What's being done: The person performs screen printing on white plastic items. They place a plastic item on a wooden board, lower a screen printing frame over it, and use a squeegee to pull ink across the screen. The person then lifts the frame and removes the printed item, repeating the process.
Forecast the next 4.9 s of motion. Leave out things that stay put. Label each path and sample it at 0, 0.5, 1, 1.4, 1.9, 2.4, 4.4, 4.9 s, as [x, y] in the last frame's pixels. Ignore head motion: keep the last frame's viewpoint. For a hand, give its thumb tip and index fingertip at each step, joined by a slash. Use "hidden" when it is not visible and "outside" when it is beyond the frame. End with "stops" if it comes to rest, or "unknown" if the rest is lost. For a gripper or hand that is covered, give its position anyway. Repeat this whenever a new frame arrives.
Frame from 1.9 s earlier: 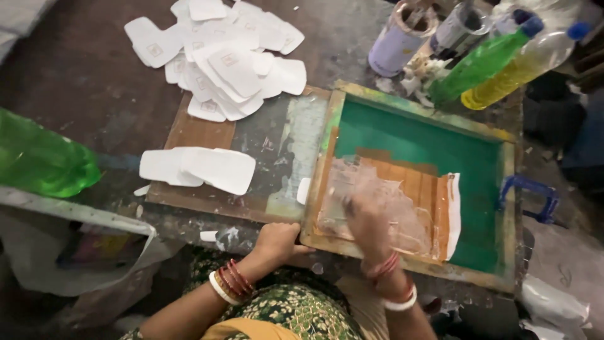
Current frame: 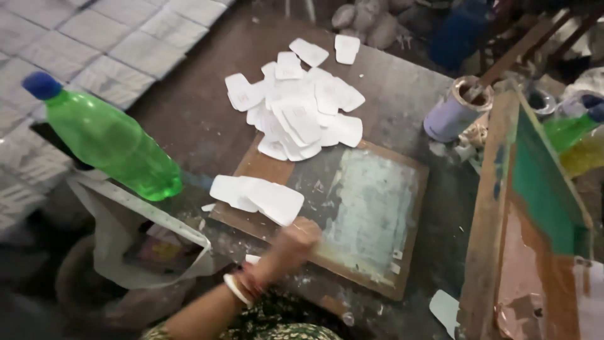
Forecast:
wooden screen printing frame with green mesh: hidden hidden [536, 248] [535, 228] [531, 228] [460, 247] [513, 217] [485, 235]
small ink squeegee: hidden hidden [528, 338] [547, 334] [534, 324] [386, 272] [537, 325] hidden
white plastic piece: [276, 201] [282, 204] [302, 227] [364, 226] [361, 245] [343, 231] hidden hidden
white plastic piece: hidden hidden hidden [300, 219] [300, 219] [300, 219] [363, 219] [358, 234]
left hand: [312, 245]/[312, 242] [293, 227]/[295, 219] [319, 245]/[318, 241] [371, 258]/[382, 250] [371, 278]/[383, 276] [346, 290]/[329, 274] [374, 252]/[383, 244] [367, 268]/[375, 264]

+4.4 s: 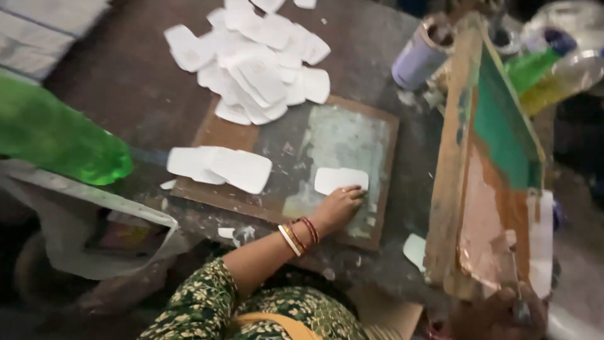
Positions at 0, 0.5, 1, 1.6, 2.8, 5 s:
wooden screen printing frame with green mesh: [489, 165] [460, 185] [440, 199] [426, 194] [419, 187] hidden
small ink squeegee: [510, 264] hidden hidden [405, 193] [385, 237] hidden
white plastic piece: [341, 181] [337, 196] [247, 69] stops
white plastic piece: [242, 170] [242, 170] [242, 170] [242, 170] [242, 170] [260, 167]
white plastic piece: [192, 162] [192, 162] [192, 162] [192, 162] [192, 162] [226, 165]
left hand: [354, 212]/[362, 203] [348, 228]/[355, 224] [338, 249]/[319, 238] [335, 257]/[313, 245] [324, 253]/[305, 242] [246, 165]/[229, 150]

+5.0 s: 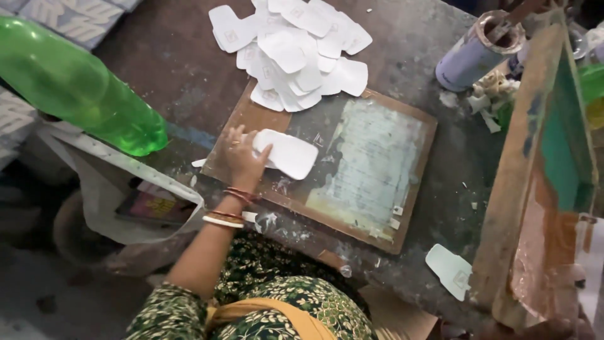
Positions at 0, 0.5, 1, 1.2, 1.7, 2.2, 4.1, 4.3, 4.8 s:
wooden screen printing frame with green mesh: hidden [549, 167] [544, 184] [543, 186] [494, 177] [457, 197] [567, 194] [547, 177] [547, 183]
small ink squeegee: hidden [569, 287] [566, 290] [566, 292] [463, 255] [377, 194] [598, 310] [569, 293] [568, 296]
white plastic piece: [287, 153] [305, 155] [365, 185] [363, 195] [302, 68] stops
white plastic piece: hidden hidden [301, 151] [301, 151] [301, 151] [301, 151] [306, 161] [339, 191] [356, 196]
white plastic piece: [253, 148] [268, 147] stops
left hand: [272, 149]/[256, 132] [317, 164]/[316, 161] [372, 213]/[379, 207] [369, 225]/[379, 218] [362, 247]/[368, 248] [338, 251]/[320, 236] [321, 186]/[319, 184] [351, 217]/[359, 210] [367, 226]/[379, 220]

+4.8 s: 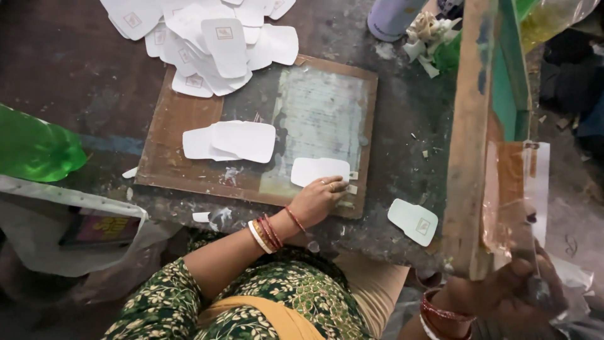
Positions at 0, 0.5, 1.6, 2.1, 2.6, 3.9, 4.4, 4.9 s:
wooden screen printing frame with green mesh: [491, 127] [423, 148] [465, 140] [480, 133] [495, 125] [429, 134] [410, 150] [440, 125]
small ink squeegee: [521, 231] [348, 207] [483, 220] [502, 223] [522, 225] [369, 200] [334, 176] [428, 205]
white plastic piece: [320, 173] [305, 169] [321, 176] [253, 108] [171, 25] stops
white plastic piece: [243, 141] [243, 141] [243, 141] [243, 141] [246, 138] [302, 163] [302, 163] [320, 174]
left hand: [336, 201]/[346, 192] [316, 215]/[305, 216] [310, 164]/[305, 146] [261, 126]/[254, 118] [273, 160]/[269, 155] [319, 207]/[310, 214] [305, 226]/[287, 215] [324, 199]/[324, 180]
right hand: [522, 264]/[537, 265] [362, 218]/[361, 202] [478, 250]/[496, 249] unknown

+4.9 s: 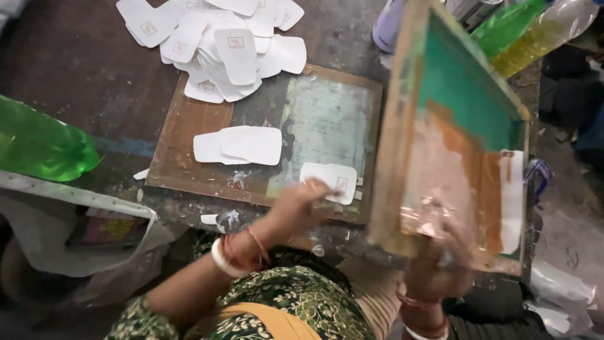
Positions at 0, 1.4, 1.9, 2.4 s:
wooden screen printing frame with green mesh: [448, 137] [497, 140] [477, 132] [421, 163]
small ink squeegee: [436, 215] [523, 237] [492, 222] [351, 170]
white plastic piece: [251, 144] [332, 171] [321, 179] [321, 179]
left hand: [332, 207]/[332, 188] [344, 196]/[352, 186] [339, 217]/[353, 215] [314, 234]/[297, 225]
right hand: [428, 235]/[438, 235] [526, 269]/[542, 269] [495, 248]/[504, 244] [352, 175]/[353, 170]

